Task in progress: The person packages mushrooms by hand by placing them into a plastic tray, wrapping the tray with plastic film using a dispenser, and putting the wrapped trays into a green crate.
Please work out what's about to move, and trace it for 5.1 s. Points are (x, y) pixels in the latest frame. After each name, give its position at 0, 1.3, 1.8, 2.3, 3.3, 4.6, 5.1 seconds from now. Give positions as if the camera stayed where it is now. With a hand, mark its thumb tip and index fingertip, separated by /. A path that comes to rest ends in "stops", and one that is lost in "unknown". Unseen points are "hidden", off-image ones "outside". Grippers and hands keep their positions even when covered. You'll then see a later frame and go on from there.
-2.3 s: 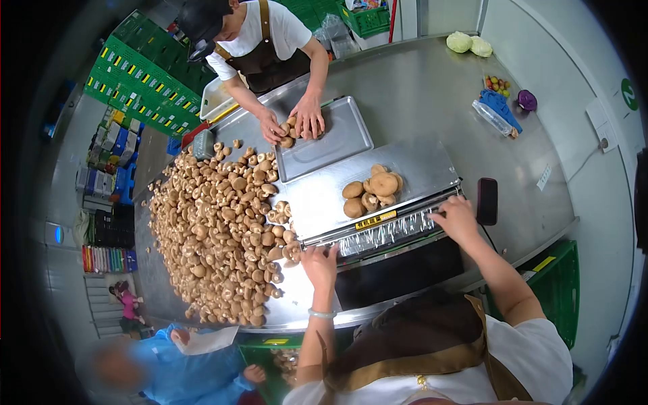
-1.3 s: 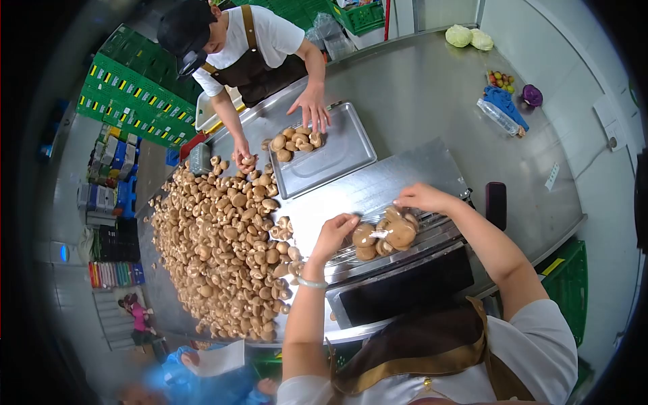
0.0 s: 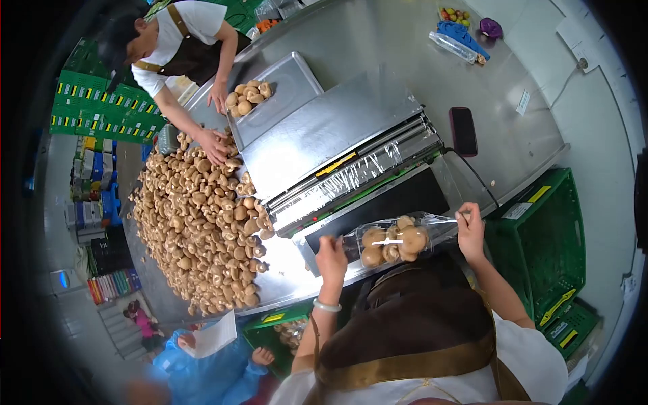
clear tray of mushrooms: (394, 243) (340, 281) (328, 385) (353, 357) (326, 364) hidden hidden
clear tray of mushrooms: (248, 97) (248, 97) (248, 97) (248, 97) (248, 97) (254, 96) (283, 108)
left hand: (339, 237)/(334, 239) (329, 313)/(328, 292) (322, 386)/(323, 386) (347, 359)/(350, 362) (319, 365)/(315, 371) (248, 109)/(227, 95) (274, 125)/(245, 104)
right hand: (456, 212)/(460, 210) (350, 278)/(336, 259) (335, 336)/(330, 332) (319, 361)/(317, 356) (342, 336)/(339, 330) (263, 90)/(265, 73) (296, 98)/(292, 78)

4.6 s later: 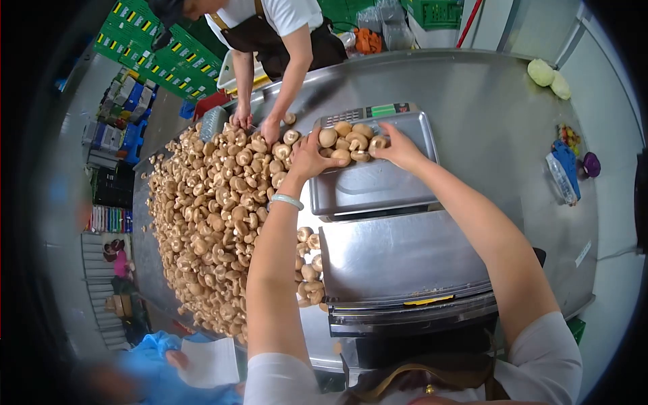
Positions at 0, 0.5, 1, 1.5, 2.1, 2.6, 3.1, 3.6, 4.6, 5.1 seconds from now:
clear tray of mushrooms: (350, 143) (399, 201) (428, 262) (426, 257) (426, 257) (434, 309) (428, 351) (435, 364) outside (390, 403)
plastic wrapping film: (415, 317) (415, 317) (415, 317) (427, 311) (422, 252) (433, 314) (422, 312) stops
left hand: (344, 165)/(318, 127) (391, 238)/(363, 189) (415, 301)/(401, 265) (370, 318)/(362, 320) (385, 240)/(382, 242) (396, 308)/(394, 307) (400, 346)/(394, 346) (383, 359)/(375, 362) outside outside
right hand: (374, 153)/(382, 126) (431, 216)/(436, 182) (462, 294)/(478, 260) (483, 307)/(488, 306) (464, 227)/(466, 225) (472, 299)/(473, 297) (459, 343)/(461, 340) (498, 361)/(502, 360) (469, 401)/(466, 399) outside

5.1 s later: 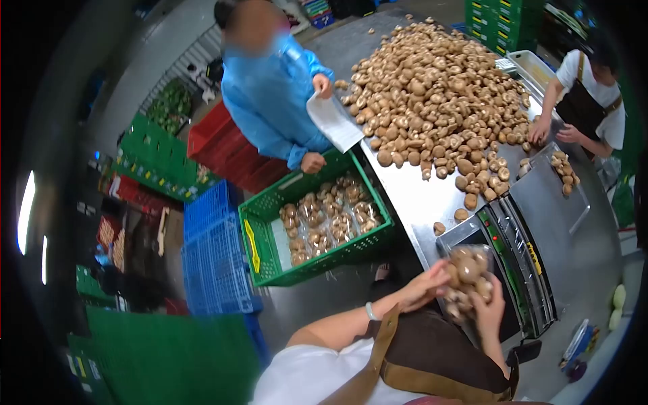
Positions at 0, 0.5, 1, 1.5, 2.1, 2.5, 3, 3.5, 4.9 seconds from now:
clear tray of mushrooms: (467, 282) (269, 219) (265, 220) (281, 208) hidden hidden hidden hidden hidden
clear tray of mushrooms: (565, 171) (565, 171) (565, 171) (565, 171) (565, 171) (565, 171) (566, 172) (556, 243) (556, 241)
left hand: (446, 273)/(454, 260) (270, 214)/(261, 216) (270, 217)/(257, 220) (271, 212)/(270, 209) (473, 163)/(473, 160) (556, 157)/(553, 140) (558, 168)/(561, 152) (546, 237)/(555, 213) (558, 232)/(564, 216)
right hand: (467, 297)/(482, 275) (364, 264)/(368, 237) (332, 248)/(332, 235) (361, 251)/(363, 247) (494, 297)/(499, 288) (580, 244)/(589, 236) (568, 189)/(583, 181) (556, 267)/(575, 253) (563, 247)/(573, 243)

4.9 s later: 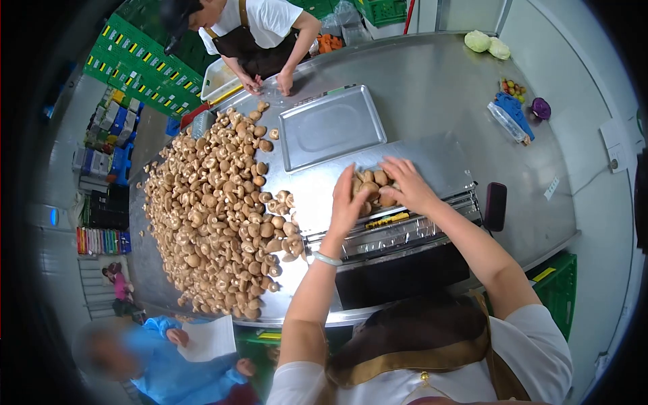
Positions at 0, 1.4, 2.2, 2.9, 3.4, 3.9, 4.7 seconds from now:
clear tray of mushrooms: (376, 188) (383, 210) (403, 280) (422, 295) (436, 355) (350, 335) outside
plastic wrapping film: (393, 236) (380, 212) (383, 229) stops
left hand: (364, 190)/(349, 168) (350, 191)/(351, 191) (374, 269)/(367, 274) (382, 279)/(386, 273) (428, 349)/(442, 330) (323, 343)/(328, 332) outside
right hand: (385, 188)/(387, 163) (401, 180)/(404, 182) (425, 256)/(431, 258) (465, 285)/(468, 283) (420, 347)/(416, 346) (350, 341)/(343, 315) (325, 378)/(317, 377)

